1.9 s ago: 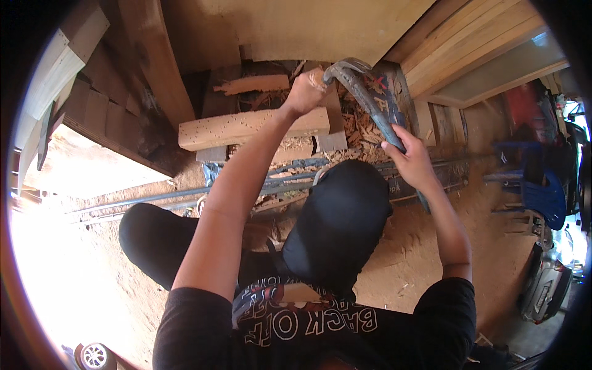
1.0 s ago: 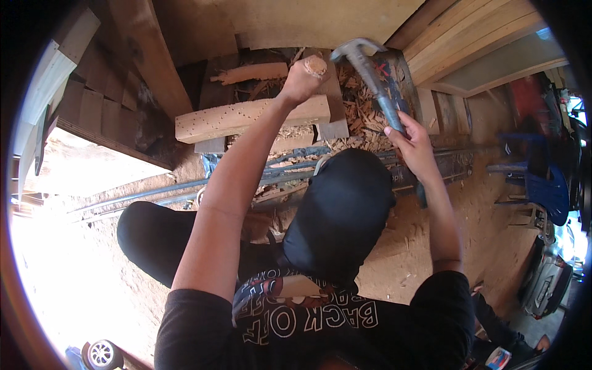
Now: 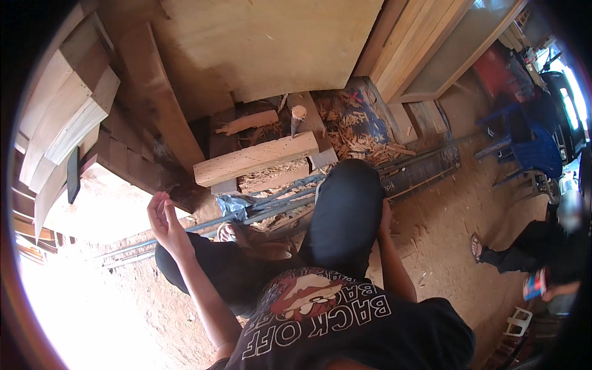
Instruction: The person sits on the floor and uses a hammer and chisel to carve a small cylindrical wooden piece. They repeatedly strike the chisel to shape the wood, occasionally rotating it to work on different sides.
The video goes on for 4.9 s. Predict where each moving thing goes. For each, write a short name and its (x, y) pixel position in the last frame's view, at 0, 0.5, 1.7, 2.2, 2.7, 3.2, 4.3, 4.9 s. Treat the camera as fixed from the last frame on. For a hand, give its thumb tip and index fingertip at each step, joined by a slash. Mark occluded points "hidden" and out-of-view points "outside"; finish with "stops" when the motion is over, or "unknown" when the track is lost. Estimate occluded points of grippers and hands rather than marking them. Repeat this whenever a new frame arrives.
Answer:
left hand: (169, 198)/(163, 191) (186, 210)/(178, 202) (240, 157)/(237, 141) (267, 170)/(263, 138) (257, 158)/(255, 142) (254, 167)/(249, 147) (251, 171)/(248, 144) (248, 162)/(241, 142)
right hand: (377, 202)/(376, 194) (383, 231)/(391, 222) (293, 123)/(304, 113) (284, 123)/(282, 108) (306, 101)/(307, 88) (286, 123)/(299, 114) (295, 130)/(299, 116) (305, 123)/(305, 108)

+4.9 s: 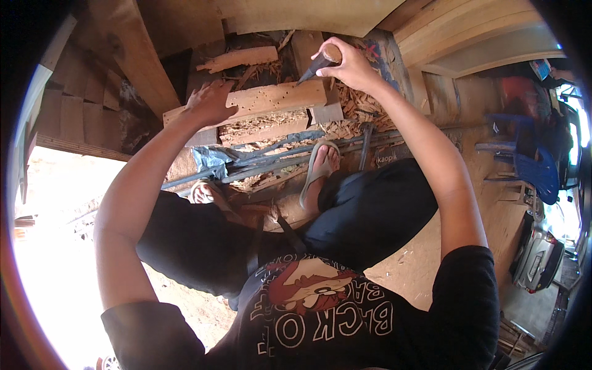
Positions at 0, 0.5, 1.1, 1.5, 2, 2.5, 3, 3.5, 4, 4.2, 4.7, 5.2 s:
chisel with worn wooden handle: (320, 62) (322, 65) (320, 68) (314, 71) (316, 63) (315, 66) (318, 67) (320, 67) (320, 68) (319, 68) (321, 78) (343, 88)
left hand: (234, 110)/(227, 83) (223, 110)/(219, 88) (223, 112)/(216, 94) (226, 110)/(221, 84) (205, 112)/(198, 94) (192, 103)/(185, 90) (199, 104)/(191, 91) (204, 104)/(198, 90) (205, 104)/(197, 90) (206, 107)/(201, 92) (257, 98)/(252, 75) (258, 85)/(248, 88)
right hand: (319, 71)/(322, 52) (323, 75)/(318, 57) (321, 78)/(317, 62) (302, 86)/(304, 66) (310, 77)/(322, 68) (305, 77)/(312, 71) (308, 78)/(312, 71) (308, 77)/(312, 69) (308, 78)/(313, 71) (308, 79)/(312, 71) (307, 85)/(312, 78) (316, 86)/(314, 86)

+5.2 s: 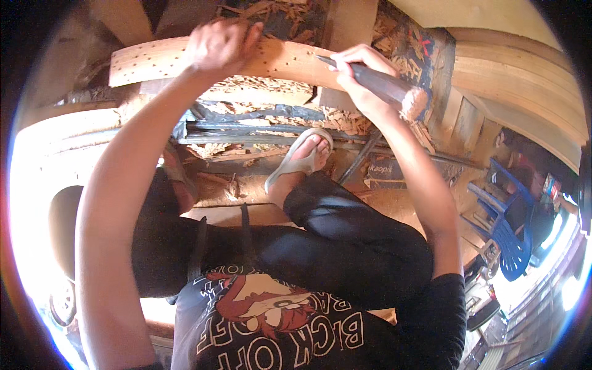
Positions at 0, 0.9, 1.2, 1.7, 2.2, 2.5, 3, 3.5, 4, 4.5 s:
chisel with worn wooden handle: (379, 85) (377, 83) (377, 81) (373, 92) (378, 120) (386, 120) (390, 102) (376, 124) (369, 129) (364, 131)
right hand: (344, 66)/(342, 64) (334, 52)/(330, 53) (330, 52)/(327, 53) (329, 65)/(337, 72) (343, 99)/(346, 103) (352, 81)/(347, 82) (356, 59)/(356, 70) (346, 80)/(342, 90) (345, 86)/(341, 90) (342, 88)/(338, 95)

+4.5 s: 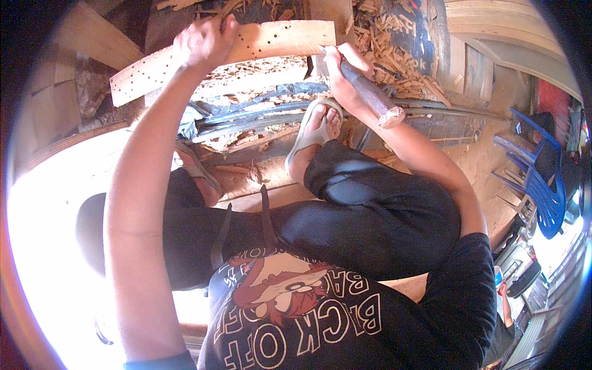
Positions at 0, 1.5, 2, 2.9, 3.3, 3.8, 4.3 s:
chisel with worn wooden handle: (365, 90) (391, 74) (385, 50) (364, 26) (359, 33) (358, 34) (348, 27)
left hand: (233, 21)/(217, 28) (233, 18)/(220, 18) (85, 72)/(90, 57) (84, 132)/(81, 115) (95, 110)/(94, 94) (105, 97)/(105, 78) (109, 94)/(111, 75)
right hand: (331, 53)/(330, 61) (360, 42)/(356, 45) (346, 36)/(340, 48) (318, 13)/(318, 22) (312, 18)/(311, 23) (315, 19)/(311, 23) (306, 16)/(312, 23)

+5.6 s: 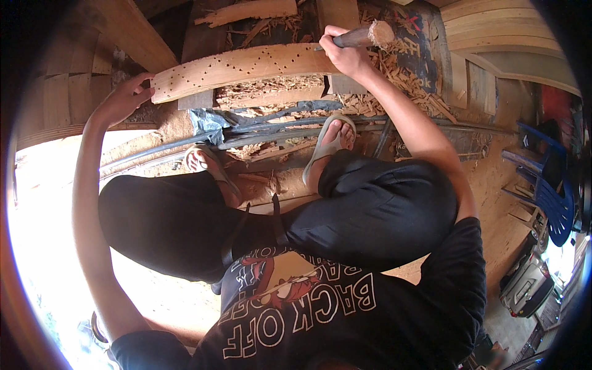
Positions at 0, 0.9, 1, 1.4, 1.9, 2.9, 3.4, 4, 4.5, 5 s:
claw hammer with blue handle: (383, 143) (383, 143) (383, 143) hidden hidden (385, 128) (449, 108) (442, 81) (437, 75) (424, 61)
chisel with worn wooden handle: (355, 38) (344, 30) (341, 27) (321, 13) (317, 31) (325, 23) (343, 19) (338, 18) (337, 16) (333, 12)
left hand: (153, 89)/(153, 77) (170, 79)/(168, 58) (194, 67)/(192, 38) (369, 29)/outside (348, 32)/(340, 31) (350, 28)/(340, 31) (364, 25)/(355, 22) (361, 24)/(354, 18) (360, 21)/(352, 19) (354, 19)/(348, 17)
right hand: (322, 37)/(329, 48) (317, 36)/(324, 42) (315, 36)/(321, 40) (303, 40)/(302, 34) (316, 51)/(322, 34) (363, 157)/(372, 154) (428, 138)/(434, 133) (438, 120)/(440, 117) (440, 115)/(441, 111) (431, 103)/(436, 97)

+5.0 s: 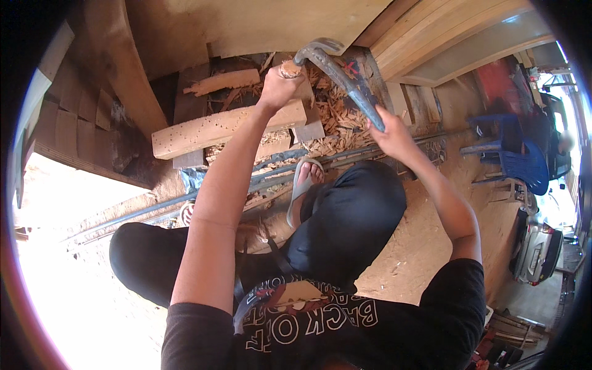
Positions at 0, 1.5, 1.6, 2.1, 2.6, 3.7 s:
claw hammer with blue handle: (353, 91) (416, 67) (358, 92) (396, 71) (413, 58) hidden
left hand: (304, 77)/(300, 77) (306, 77)/(302, 77) (307, 78)/(302, 77) (307, 76)/(302, 75) (307, 77)/(303, 76) (209, 98)/(208, 87)
right hand: (369, 121)/(372, 115) (396, 108)/(397, 108) (380, 121)/(381, 122) (387, 111)/(389, 111) (395, 104)/(397, 103) (342, 172)/(348, 159)

